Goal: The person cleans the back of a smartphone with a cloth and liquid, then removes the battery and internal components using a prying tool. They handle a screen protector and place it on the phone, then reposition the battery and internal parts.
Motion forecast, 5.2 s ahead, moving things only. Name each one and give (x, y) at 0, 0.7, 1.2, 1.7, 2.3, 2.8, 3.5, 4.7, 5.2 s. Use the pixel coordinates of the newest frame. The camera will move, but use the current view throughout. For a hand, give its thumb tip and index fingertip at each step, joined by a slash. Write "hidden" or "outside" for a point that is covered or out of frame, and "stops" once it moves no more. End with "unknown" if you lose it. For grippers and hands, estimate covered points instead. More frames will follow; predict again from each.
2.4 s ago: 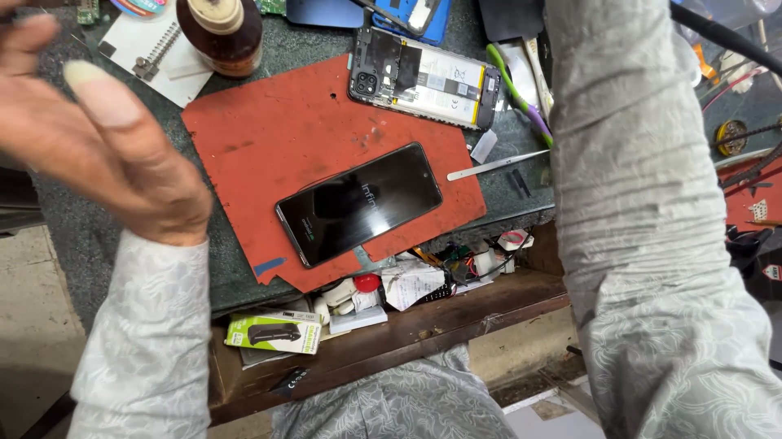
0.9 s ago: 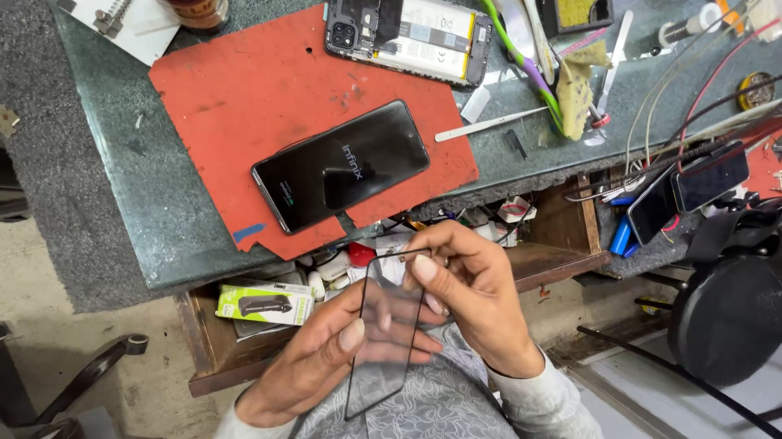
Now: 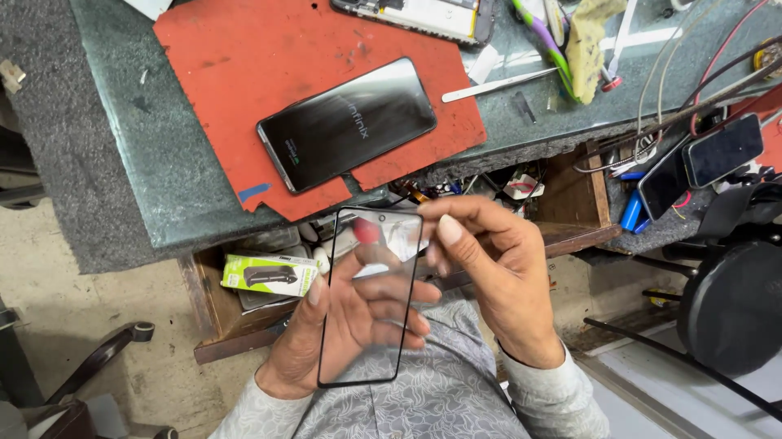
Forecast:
black-rimmed glass screen protector: (369, 296) (391, 319) (399, 315) (399, 305) (403, 298) (405, 300) stops
left hand: (316, 277)/(391, 250) (348, 348)/(382, 276) (394, 382)/(398, 249) (395, 372)/(398, 251) (398, 373)/(406, 250) (400, 372)/(409, 253) (401, 374)/(412, 255) (405, 371)/(414, 254) (403, 372)/(404, 256)
right hand: (446, 227)/(431, 205) (439, 264)/(429, 232) (426, 251)/(431, 231) (426, 242)/(427, 229) (431, 233)/(430, 227) (431, 232)/(434, 227) (436, 232)/(439, 230) (430, 234)/(444, 235) (428, 230)/(439, 233)

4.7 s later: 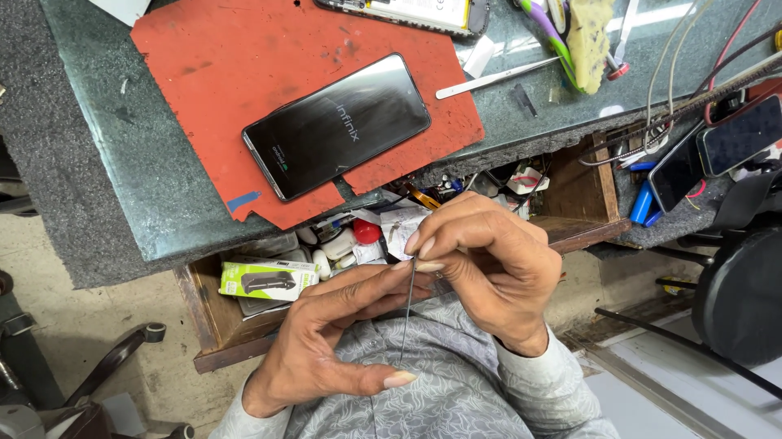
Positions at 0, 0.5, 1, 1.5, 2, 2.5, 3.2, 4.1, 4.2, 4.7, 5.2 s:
black-rimmed glass screen protector: (407, 320) (404, 316) (398, 336) (376, 336) (290, 307) (215, 311) (244, 342) (234, 333) (239, 332) (220, 329) (262, 270)
clear plastic backing film: hidden hidden (404, 323) (381, 314) (406, 331) (545, 199) (509, 42) stops
dark gray phone panel: hidden hidden hidden hidden hidden hidden hidden (485, 177) (489, 179) (495, 184) (497, 191)
left hand: (402, 386)/(409, 263) (400, 386)/(400, 264) (410, 394)/(382, 251) (365, 396)/(353, 224) (270, 381)/(266, 201) (202, 399)/(180, 218) outside/(196, 228) (262, 435)/(190, 232) (264, 433)/(194, 233) (257, 426)/(182, 228) (316, 337)/(126, 214)
right hand: (423, 245)/(437, 246) (421, 241)/(432, 245) (426, 269)/(434, 290) (434, 321)/(488, 369) (502, 344)/(556, 379) (604, 140)/(644, 161) (464, 171)/(489, 136) (517, 178)/(548, 167) (521, 179)/(540, 166) (528, 169)/(523, 157) (564, 224)/(557, 193)

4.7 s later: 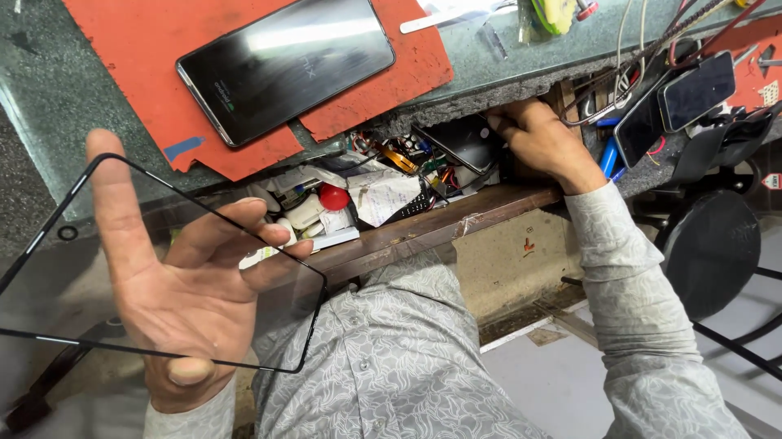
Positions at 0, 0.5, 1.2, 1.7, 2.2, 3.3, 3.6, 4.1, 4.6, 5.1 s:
black-rimmed glass screen protector: (153, 268) (195, 189) outside (233, 6) (243, 12) (244, 24) (244, 26) (244, 25) (288, 62) (288, 60)
left hand: (195, 361)/(106, 165) (264, 269)/(6, 108) (309, 99)/outside (242, 113)/outside (254, 121)/outside (251, 130)/outside (251, 133)/outside (250, 137)/outside (232, 148)/outside (230, 146)/outside
right hand: (495, 125)/(489, 114) (530, 164)/(522, 134) (363, 55)/outside (352, 50)/outside (364, 60)/outside (363, 62)/outside (362, 63)/outside (361, 60)/outside (367, 66)/outside (366, 63)/outside

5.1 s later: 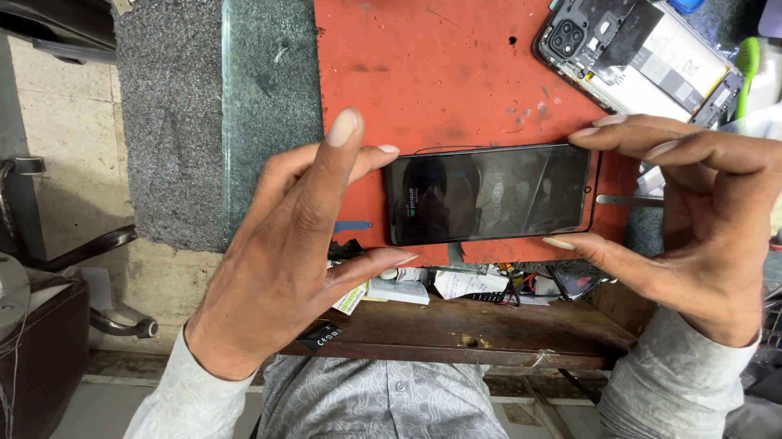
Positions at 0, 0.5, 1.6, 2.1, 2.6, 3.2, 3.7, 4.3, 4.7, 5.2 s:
black Infinix smartphone: (485, 195) (485, 195) (485, 195) (485, 195) (485, 195) (485, 195) (485, 195) (485, 195) (485, 195) (573, 206)
black-rimmed glass screen protector: (494, 194) (492, 195) (489, 196) (492, 199) (491, 199) (489, 194) (490, 196) (496, 195) (496, 195) (574, 206)
left hand: (408, 268)/(351, 107) (413, 262)/(342, 99) (411, 266)/(412, 208) (407, 260)/(411, 204) (412, 260)/(413, 205) (416, 255)/(414, 203) (419, 252)/(419, 196) (417, 258)/(422, 198) (459, 262)/(473, 172) (532, 302)/(573, 141)
right hand: (564, 241)/(664, 159) (566, 242)/(665, 159) (565, 245)/(665, 159) (564, 247)/(663, 166) (560, 249)/(650, 168) (554, 244)/(646, 159) (549, 239)/(651, 158) (557, 243)/(638, 150) (563, 244)/(666, 157) unknown

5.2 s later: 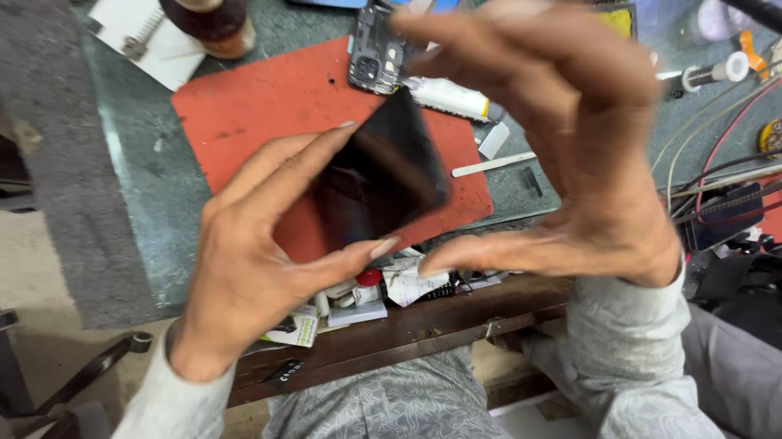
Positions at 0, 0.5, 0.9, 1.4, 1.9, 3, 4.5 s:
black Infinix smartphone: (381, 173) (326, 213) (339, 244) (312, 244) (346, 279) (356, 277) (353, 274)
Infinix phone battery: hidden (349, 250) (361, 280) (337, 280) (360, 316) (366, 313) (374, 307)
left hand: (376, 250)/(343, 129) (294, 297)/(368, 176) (307, 327)/(378, 208) (283, 332)/(356, 197) (315, 363)/(380, 247) (331, 345)/(369, 244) (362, 344)/(376, 247)
right hand: (436, 244)/(510, 42) (407, 264)/(426, 218) (389, 310)/(401, 278) (388, 370)/(386, 344) (383, 278)/(391, 239) (365, 325)/(359, 282) (361, 384)/(384, 281)

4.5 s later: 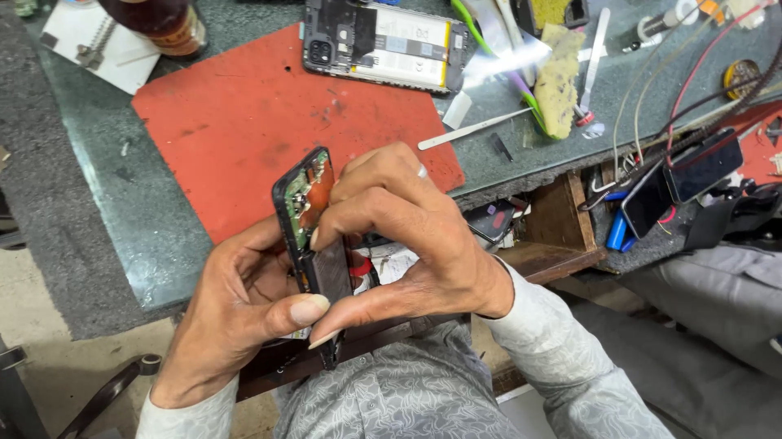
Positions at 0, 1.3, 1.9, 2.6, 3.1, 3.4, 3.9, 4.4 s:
black Infinix smartphone: (312, 250) (185, 228) (197, 235) (213, 256) (196, 275) (207, 279) (209, 244) (232, 220)
flat metal prying tool: (595, 59) hidden (394, 288) (392, 313) (366, 325) (372, 364) (343, 325) (360, 317)
Infinix phone battery: (332, 274) (243, 239) (256, 245) (265, 259) (256, 275) (264, 273) (260, 234) (275, 224)
left hand: (317, 305)/(332, 222) (212, 310)/(216, 163) (242, 325)/(221, 170) (261, 341)/(232, 186) (242, 362)/(223, 203) (250, 355)/(228, 204) (275, 305)/(209, 193) (283, 265)/(228, 190)
right hand: (321, 344)/(322, 234) (622, 66)/(626, 59) (389, 276)/(419, 250) (370, 328)/(360, 297) (399, 332)/(397, 304) (365, 360)/(356, 330) (352, 334)/(349, 325) (353, 281)/(349, 282)

